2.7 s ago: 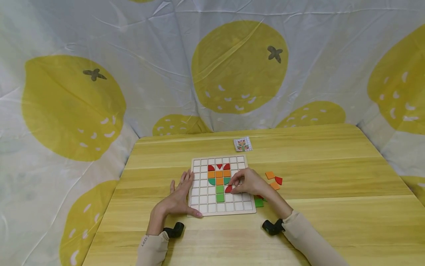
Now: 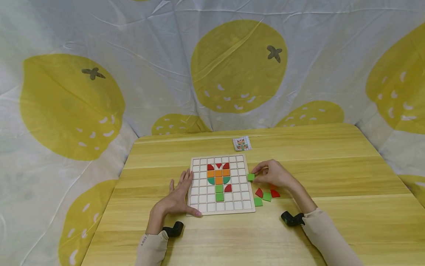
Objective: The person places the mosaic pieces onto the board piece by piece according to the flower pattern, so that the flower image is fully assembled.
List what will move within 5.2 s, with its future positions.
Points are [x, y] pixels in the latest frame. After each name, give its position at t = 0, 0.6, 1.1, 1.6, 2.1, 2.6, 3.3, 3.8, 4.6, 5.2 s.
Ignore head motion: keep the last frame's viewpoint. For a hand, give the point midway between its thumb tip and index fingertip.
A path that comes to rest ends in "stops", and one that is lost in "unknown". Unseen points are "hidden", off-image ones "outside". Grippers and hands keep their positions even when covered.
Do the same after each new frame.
green square tile: [250, 177] [236, 187] stops
red quarter-circle tile: [278, 179] [278, 179] [278, 179] [278, 179] [278, 179] [279, 179] [269, 174] [268, 176] [263, 174] [262, 175]
orange square tile: [269, 173] [269, 173] [269, 173] [269, 173] [269, 173] [269, 173] [263, 171] [260, 169] [257, 164] [257, 164]
right hand: [249, 179] [235, 188] [234, 189] [233, 188] [263, 171] [275, 178] [268, 176] [264, 177] [258, 177] [258, 177]

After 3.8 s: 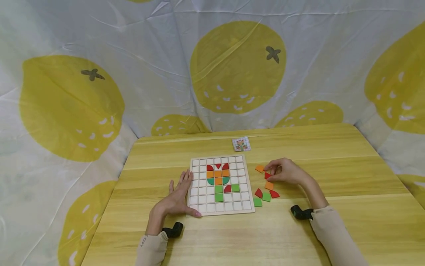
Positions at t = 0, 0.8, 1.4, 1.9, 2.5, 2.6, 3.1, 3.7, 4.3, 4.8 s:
red quarter-circle tile: [268, 176] [262, 175] [261, 175] [260, 176] [263, 174] [262, 176] [259, 177] [252, 180] [240, 195] [236, 196]
right hand: [263, 177] [258, 177] [257, 177] [255, 177] [260, 177] [261, 179] [255, 178] [247, 183] [234, 198] [232, 197]

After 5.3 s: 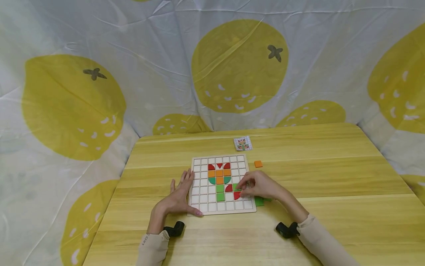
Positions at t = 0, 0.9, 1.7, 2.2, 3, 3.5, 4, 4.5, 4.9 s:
orange square tile: [258, 164] [258, 166] [249, 177] [231, 195] stops
green square tile: [268, 197] [268, 197] [268, 197] [268, 197] [268, 197] [268, 197] [268, 197] [264, 189] [264, 185]
right hand: [235, 192] [255, 167] [245, 179] [228, 197] [226, 198] [234, 190] [260, 188] stops

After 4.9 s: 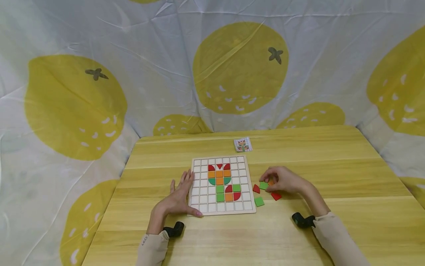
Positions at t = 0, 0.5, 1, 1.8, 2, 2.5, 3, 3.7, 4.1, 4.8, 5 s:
green square tile: [264, 185] [262, 182] [251, 181] [225, 206] [224, 206] stops
red quarter-circle tile: [256, 189] [256, 189] [256, 189] [256, 189] [256, 189] [256, 189] [256, 189] [256, 189] [257, 181] stops
right hand: [260, 187] [260, 183] [249, 184] [221, 209] [220, 209] [218, 209] [218, 208] [252, 188] [252, 182] stops

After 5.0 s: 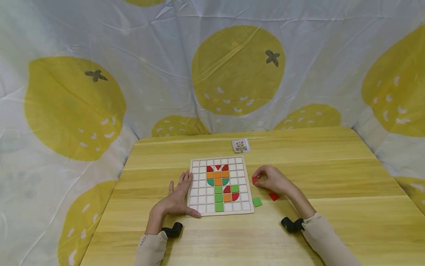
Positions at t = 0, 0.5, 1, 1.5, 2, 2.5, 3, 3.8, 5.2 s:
red quarter-circle tile: [255, 180] [253, 179] [253, 183] [253, 186] [252, 180] [243, 180] [215, 189] [210, 191] [210, 191]
right hand: [250, 182] [252, 181] [248, 185] [249, 188] [248, 183] [239, 182] [212, 191] [208, 192] [263, 186]

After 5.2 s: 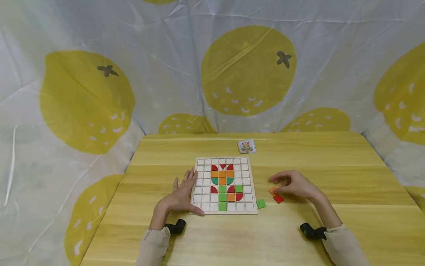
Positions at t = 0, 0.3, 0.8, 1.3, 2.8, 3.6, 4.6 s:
green square tile: [261, 203] [261, 203] [261, 203] [260, 202] [217, 190] [207, 190] [206, 190]
right hand: [268, 188] [268, 192] [259, 201] [257, 204] [213, 193] [204, 191] [229, 181]

